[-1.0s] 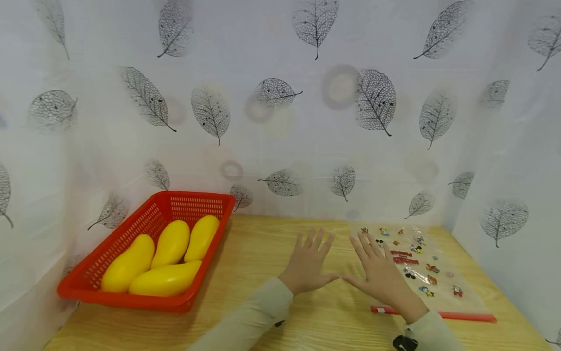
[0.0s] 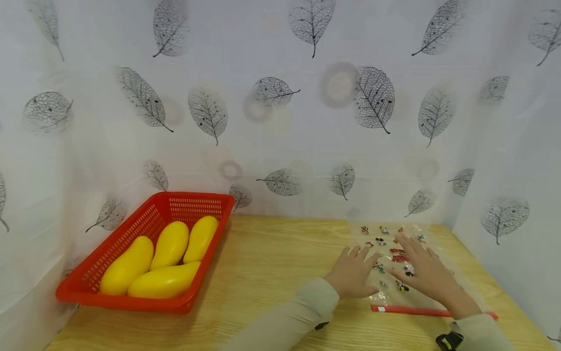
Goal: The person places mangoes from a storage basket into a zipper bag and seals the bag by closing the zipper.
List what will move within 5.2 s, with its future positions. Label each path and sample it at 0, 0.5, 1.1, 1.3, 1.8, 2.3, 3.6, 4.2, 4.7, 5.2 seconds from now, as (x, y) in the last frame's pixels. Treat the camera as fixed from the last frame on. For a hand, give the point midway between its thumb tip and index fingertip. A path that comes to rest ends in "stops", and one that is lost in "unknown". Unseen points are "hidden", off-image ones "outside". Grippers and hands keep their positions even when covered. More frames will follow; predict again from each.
clear printed zipper bag with red seal: (415, 268) (415, 268) (415, 269) (414, 269) (413, 268) (412, 266) (400, 262) (394, 259) (386, 260) (383, 260)
left hand: (380, 273) (395, 306) (385, 311) (382, 310) (378, 308) (379, 297) (361, 258) (349, 258) (358, 262) (351, 256)
right hand: (391, 252) (400, 273) (399, 289) (398, 289) (397, 293) (401, 294) (405, 282) (398, 276) (384, 276) (380, 276)

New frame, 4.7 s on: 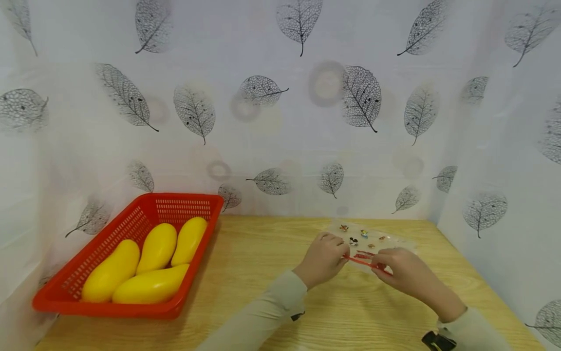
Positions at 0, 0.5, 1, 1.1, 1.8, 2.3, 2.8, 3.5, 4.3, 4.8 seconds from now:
left hand: (348, 260) (341, 254) (337, 254) (337, 254) (336, 256) (341, 257) (337, 262) (336, 266) stops
right hand: (373, 272) (369, 273) (363, 273) (362, 271) (363, 276) (364, 266) (369, 260) (378, 238) (366, 242) (365, 247)

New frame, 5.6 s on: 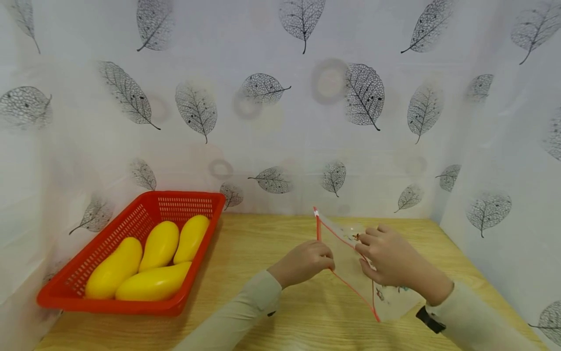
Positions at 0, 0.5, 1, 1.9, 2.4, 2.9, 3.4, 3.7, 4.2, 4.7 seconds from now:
left hand: (333, 269) (331, 270) (318, 267) (321, 270) (317, 269) (312, 264) (314, 264) (313, 264) (315, 267) (318, 268)
right hand: (363, 259) (363, 264) (368, 261) (359, 255) (351, 252) (351, 256) (350, 273) (353, 283) (352, 293) (353, 285)

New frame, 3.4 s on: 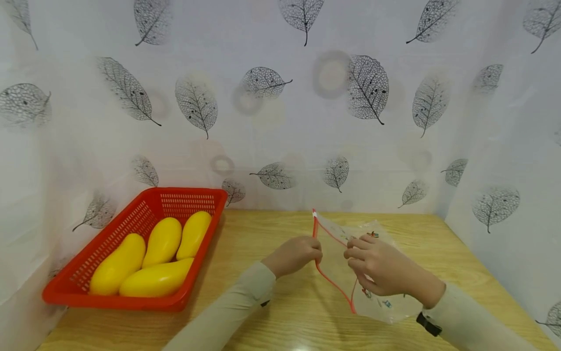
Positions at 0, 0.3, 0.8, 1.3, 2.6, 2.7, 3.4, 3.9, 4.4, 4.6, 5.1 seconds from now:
right hand: (353, 270) (355, 280) (355, 290) (356, 282) (367, 250) (365, 249) (354, 248) (350, 252) (355, 259) stops

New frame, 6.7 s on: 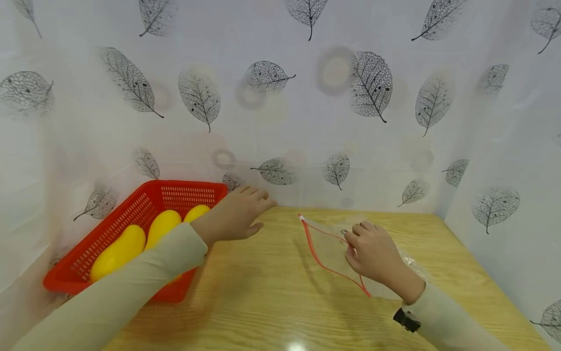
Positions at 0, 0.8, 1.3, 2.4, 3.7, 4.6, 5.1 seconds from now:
left hand: (269, 216) (221, 193) (209, 195) (205, 214) (210, 212) (204, 220) (196, 224)

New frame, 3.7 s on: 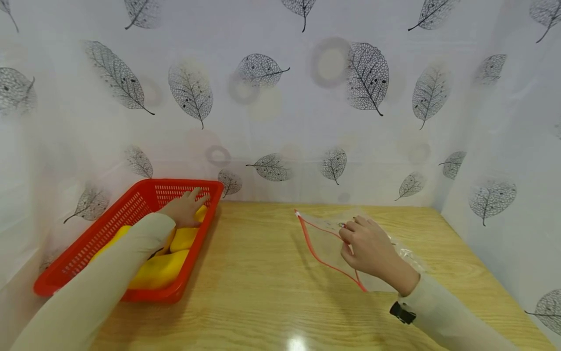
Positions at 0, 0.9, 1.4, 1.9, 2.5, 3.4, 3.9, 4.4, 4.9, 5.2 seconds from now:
yellow mango: (188, 228) (188, 230) (188, 229) (189, 227) (191, 220) stops
left hand: (205, 211) (199, 219) (191, 223) (192, 227) (193, 218) (193, 215) (187, 213) (190, 217) stops

